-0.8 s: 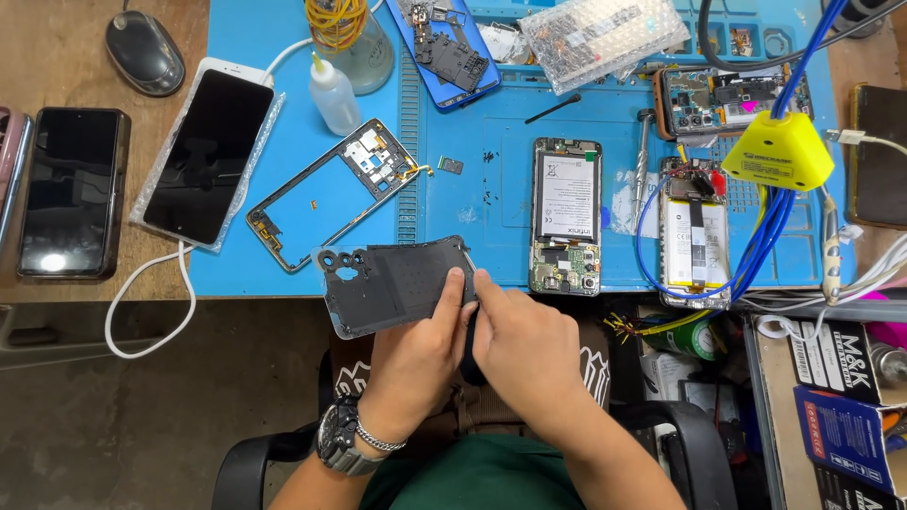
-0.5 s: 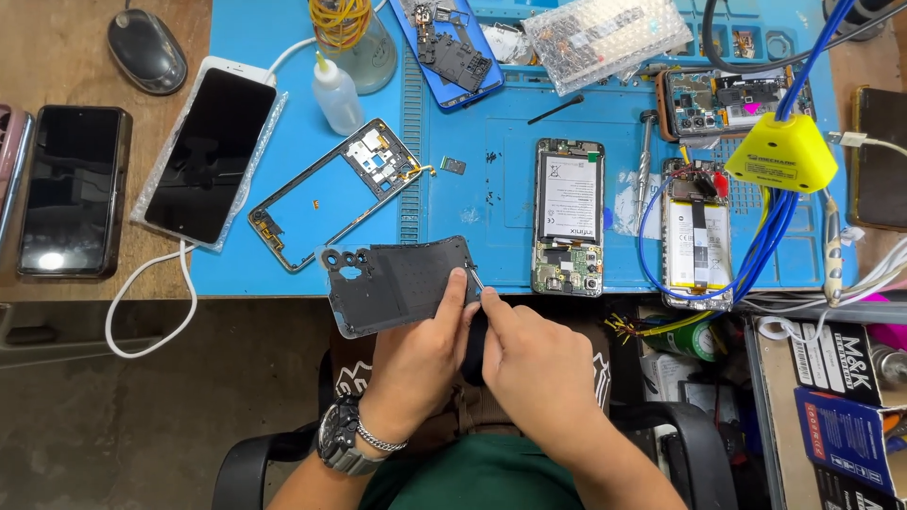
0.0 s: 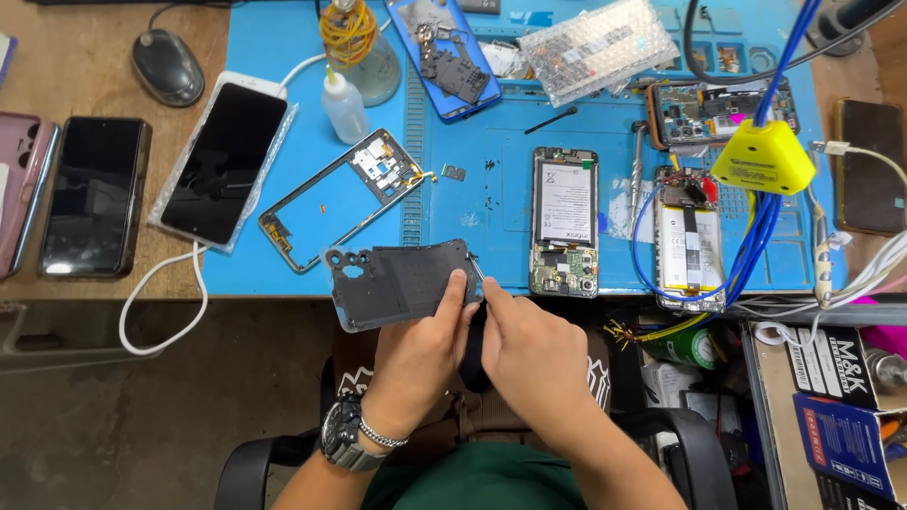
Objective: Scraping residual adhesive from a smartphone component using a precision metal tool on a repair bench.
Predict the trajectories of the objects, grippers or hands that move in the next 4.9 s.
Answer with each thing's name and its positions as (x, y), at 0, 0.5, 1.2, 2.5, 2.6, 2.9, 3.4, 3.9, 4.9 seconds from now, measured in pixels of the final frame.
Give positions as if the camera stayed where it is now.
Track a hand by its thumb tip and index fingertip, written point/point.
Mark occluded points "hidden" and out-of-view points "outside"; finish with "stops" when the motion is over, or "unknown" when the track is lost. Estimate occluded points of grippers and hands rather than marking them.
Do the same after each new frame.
dark grey phone back cover: (401, 285) (400, 286) (397, 288) (399, 308) (402, 304) (406, 304) (407, 305) (404, 303) (398, 301)
thin metal scraping tool: (480, 273) (475, 278) (479, 273) (486, 292) (484, 293) (483, 296) (482, 288) (473, 272) (472, 260)
left hand: (472, 310)/(461, 271) (472, 314)/(459, 268) (461, 318)/(450, 282) (471, 321)/(450, 283) stops
right hand: (496, 313)/(487, 283) (489, 321)/(481, 287) (491, 309)/(485, 279) (504, 329)/(494, 298) (502, 331)/(493, 300) (503, 335)/(490, 305) (501, 322)/(488, 298) (492, 306)/(477, 282) (487, 295)/(477, 269)

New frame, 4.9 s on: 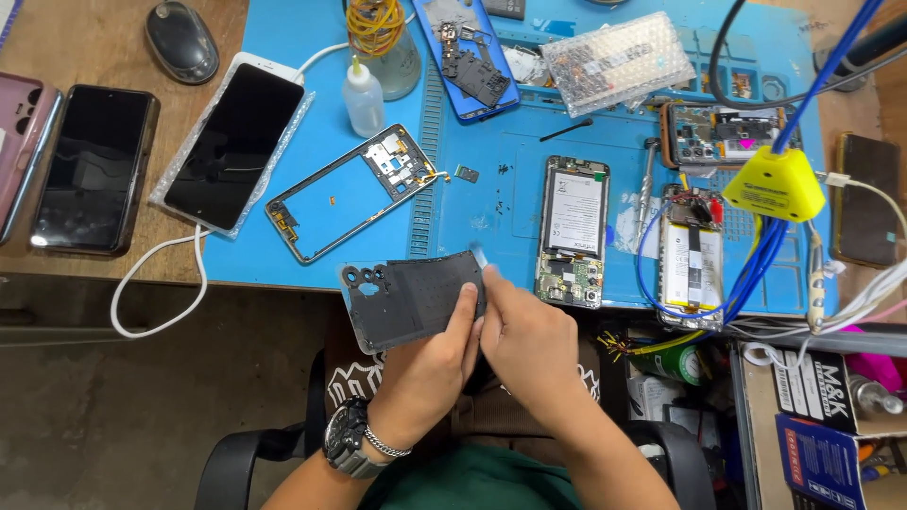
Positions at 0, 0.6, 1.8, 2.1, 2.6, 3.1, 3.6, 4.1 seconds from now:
dark grey phone back cover: (412, 299) (413, 299) (426, 262) (448, 237) (422, 225) (419, 215) stops
thin metal scraping tool: (483, 262) (482, 274) (528, 277) (572, 325) (534, 352) (514, 353) (533, 390) hidden
left hand: (482, 327)/(471, 278) (484, 328)/(472, 283) (473, 318)/(461, 319) (458, 309)/(457, 293) (428, 289)/(425, 282) (463, 335)/(465, 292) (510, 384)/(505, 387) (506, 343)/(470, 360)
right hand: (496, 299)/(487, 271) (501, 311)/(488, 283) (535, 313)/(529, 284) (570, 347)/(561, 316) (535, 367)/(525, 357) (522, 364)/(507, 355) (516, 387)/(563, 412) (559, 376)/(565, 404)

